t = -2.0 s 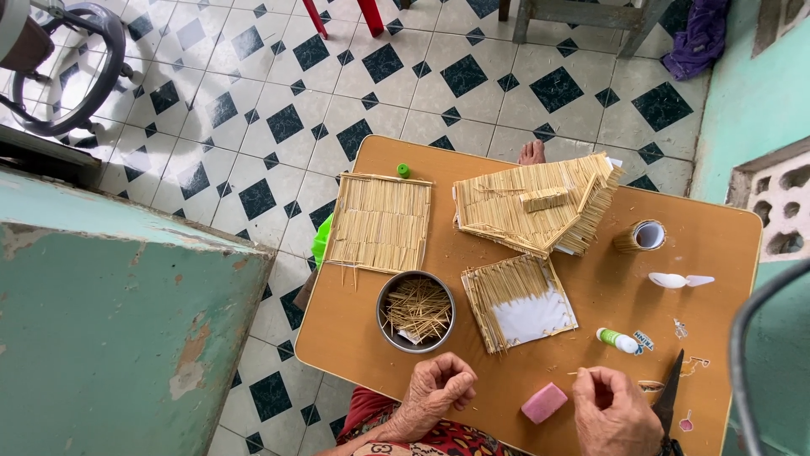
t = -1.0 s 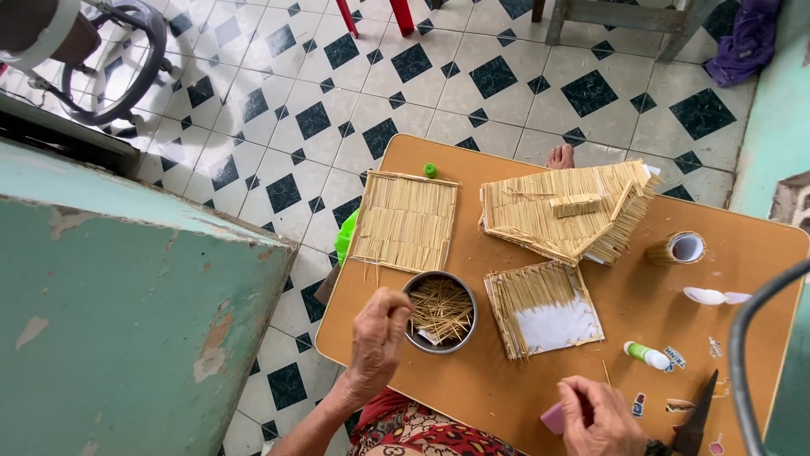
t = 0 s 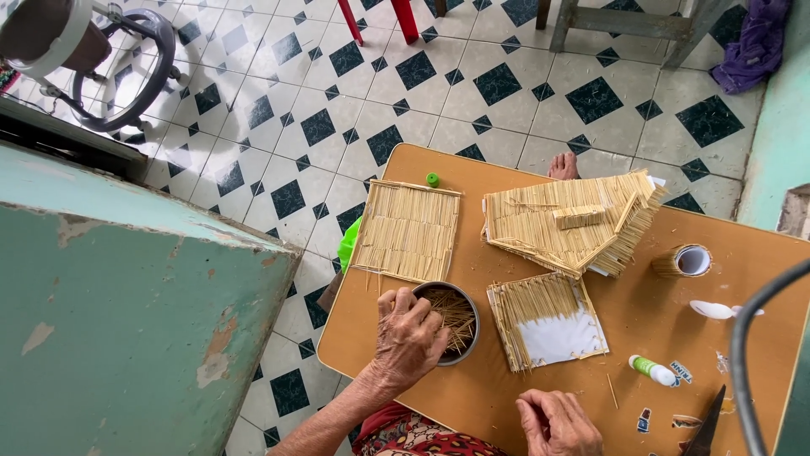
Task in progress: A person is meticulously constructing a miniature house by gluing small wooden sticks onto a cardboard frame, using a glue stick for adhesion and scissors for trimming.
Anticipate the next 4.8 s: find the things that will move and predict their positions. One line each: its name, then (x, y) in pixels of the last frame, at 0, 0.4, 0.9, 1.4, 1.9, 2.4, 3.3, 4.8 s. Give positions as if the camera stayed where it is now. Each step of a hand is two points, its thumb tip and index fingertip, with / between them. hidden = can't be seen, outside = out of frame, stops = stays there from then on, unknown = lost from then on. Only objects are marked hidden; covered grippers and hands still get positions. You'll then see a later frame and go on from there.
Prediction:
small bunch of wooden sticks: hidden hidden hidden hidden hidden hidden (429, 326) (457, 333)
left hand: (445, 324)/(435, 323) (425, 319)/(426, 307) (428, 318)/(425, 319) (420, 321)/(426, 312) (424, 323)/(429, 321) (413, 320)/(417, 323) (416, 321)/(424, 327) (445, 335)/(444, 335)
right hand: (521, 398)/(523, 400) (517, 398)/(522, 397) (518, 399)/(524, 397) (515, 397)/(519, 399) (511, 399)/(516, 399) (507, 399)/(514, 399) (498, 393)/(502, 392) (473, 337)/(470, 333)

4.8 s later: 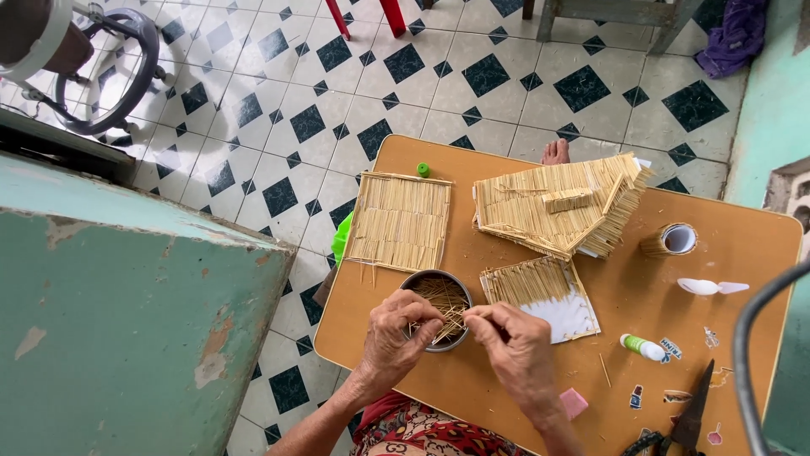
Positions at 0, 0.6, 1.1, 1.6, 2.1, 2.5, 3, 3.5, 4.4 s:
small bunch of wooden sticks: (453, 317) (430, 312) (464, 317) (531, 397) (507, 394) (532, 387) (555, 354) (560, 320) (550, 310)
left hand: (441, 318)/(440, 319) (427, 314)/(425, 303) (466, 331)/(463, 327) (529, 395)/(529, 395) (493, 403)/(498, 391) (535, 393)/(536, 379) (550, 359)/(548, 361) (553, 320)/(556, 326) (549, 315)/(546, 316)
right hand: (468, 319)/(465, 317) (437, 313)/(440, 312) (458, 321)/(470, 313) (534, 412)/(534, 393) (511, 389)/(513, 390) (537, 399)/(533, 386) (566, 351)/(564, 349) (655, 354)/(654, 352) (679, 389)/(674, 384)

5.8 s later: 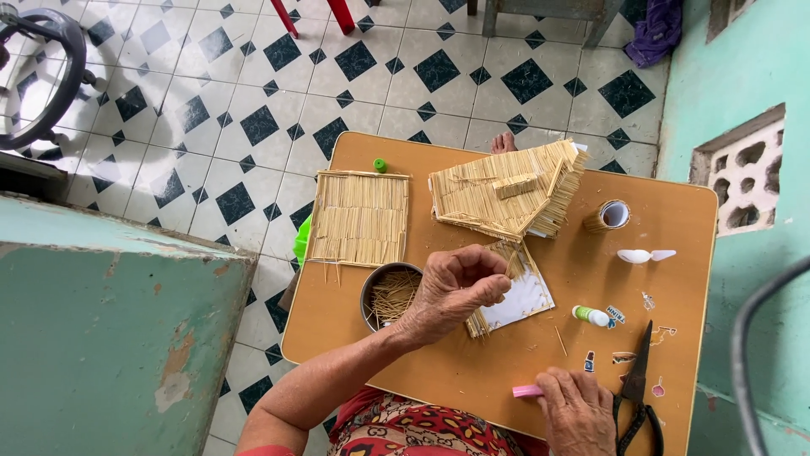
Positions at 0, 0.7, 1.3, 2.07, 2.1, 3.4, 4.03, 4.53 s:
pink rectangular block: (529, 390) (627, 300) (607, 295) (668, 333) (660, 329) (641, 297) (619, 314) (660, 303)
small bunch of wooden sticks: (510, 267) (554, 283) (549, 284) hidden hidden (566, 310) (572, 318) (576, 324)
left hand: (508, 282)/(504, 282) (548, 289)/(556, 281) (547, 291)/(552, 284) (558, 311)/(557, 312) (561, 313)/(562, 313) (559, 314)/(561, 312) (566, 310)/(560, 313) (558, 322)/(559, 324)
right hand: (535, 395)/(541, 377) (581, 283)/(607, 270) (574, 301)/(594, 288) (579, 330)/(598, 307) (574, 327)/(593, 304) (584, 313)/(606, 294) (577, 324)/(587, 310) (609, 313)/(627, 314)

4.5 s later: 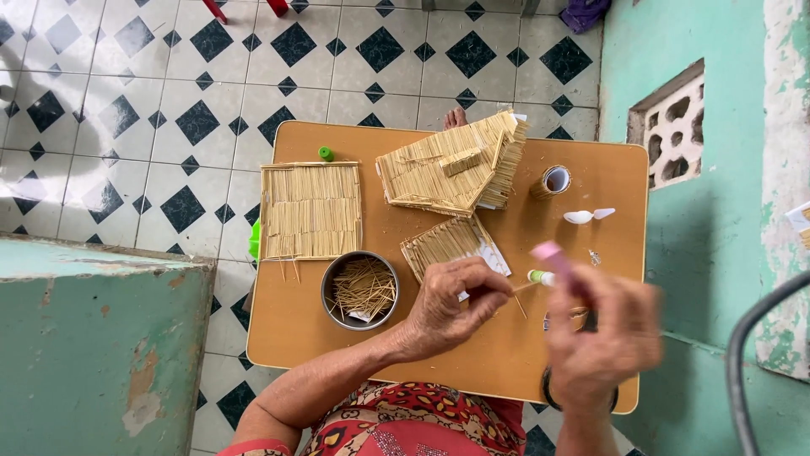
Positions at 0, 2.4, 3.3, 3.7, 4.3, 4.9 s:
pink rectangular block: (558, 266) (472, 302) (494, 232) (551, 213) (512, 281) (479, 271)
small bunch of wooden sticks: (525, 288) (472, 318) (488, 260) (494, 238) (502, 307) (494, 252)
left hand: (509, 288)/(510, 290) (470, 319)/(473, 320) (479, 243)/(482, 241) (477, 250)/(481, 251) (489, 312)/(499, 316) (476, 273)/(481, 272)

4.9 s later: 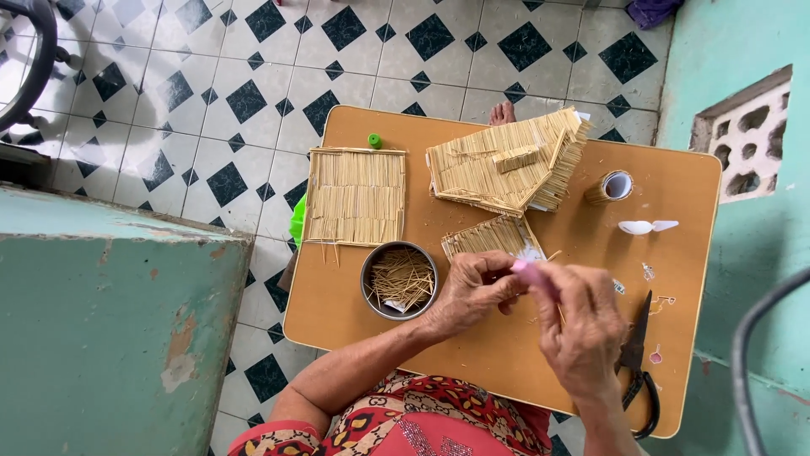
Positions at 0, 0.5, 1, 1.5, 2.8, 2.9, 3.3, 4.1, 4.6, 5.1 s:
pink rectangular block: (535, 277) (614, 259) (525, 288) (497, 370) (504, 370) stops
black scissors: (633, 358) (633, 358) (633, 358) (633, 358) (633, 358) (633, 358) (635, 355) (710, 332) (637, 309) (619, 309)
small bunch of wooden sticks: (549, 258) (545, 281) (519, 277) (495, 273) (524, 321) (504, 301) (487, 270) (514, 269) (556, 266) (566, 257)
left hand: (528, 279)/(532, 278) (523, 283)/(525, 286) (512, 288)/(517, 290) (487, 289)/(492, 289) (521, 328)/(521, 328) (504, 307)/(503, 312) (488, 283)/(493, 273) (512, 280)/(517, 276) (551, 276)/(555, 277) (555, 267)/(565, 260)
right hand: (545, 280)/(557, 264) (598, 254)/(610, 247) (532, 291)/(549, 273) (499, 378)/(501, 358) (556, 341)/(557, 326) (590, 369)/(610, 356) (605, 405)/(644, 388) (666, 410)/(700, 325) (608, 396)/(642, 305) (607, 385)/(617, 292)

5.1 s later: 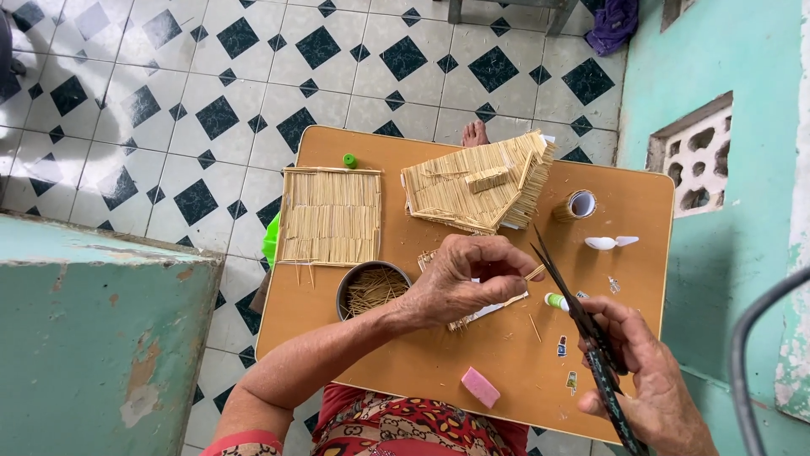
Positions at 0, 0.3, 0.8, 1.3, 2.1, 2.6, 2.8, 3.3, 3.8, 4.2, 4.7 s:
black scissors: (583, 324) (577, 318) (571, 318) (575, 322) (642, 342) (665, 367) (624, 367) (612, 353) stops
small bunch of wooden sticks: (534, 274) (539, 277) (535, 285) (537, 293) (613, 289) (575, 270) (530, 269) (504, 285) (506, 301) (493, 300) (475, 299)
left hand: (524, 284)/(534, 277) (526, 289)/(530, 287) (523, 294)/(528, 292) (526, 298)/(538, 297) (599, 295)/(616, 296) (566, 281)/(575, 278) (526, 286)/(528, 279) (502, 298)/(498, 295) (507, 314)/(507, 306) (492, 303)/(491, 300) (472, 302)/(473, 298)
right hand: (578, 397)/(584, 305) (570, 388)/(581, 306) (564, 380)/(575, 309) (565, 379)/(573, 314) (610, 370)/(629, 321) (626, 392)/(697, 369) (606, 393)/(663, 380) (600, 390)/(632, 376) (515, 340)/(519, 333) (494, 320)/(499, 321) (578, 306)/(581, 305)

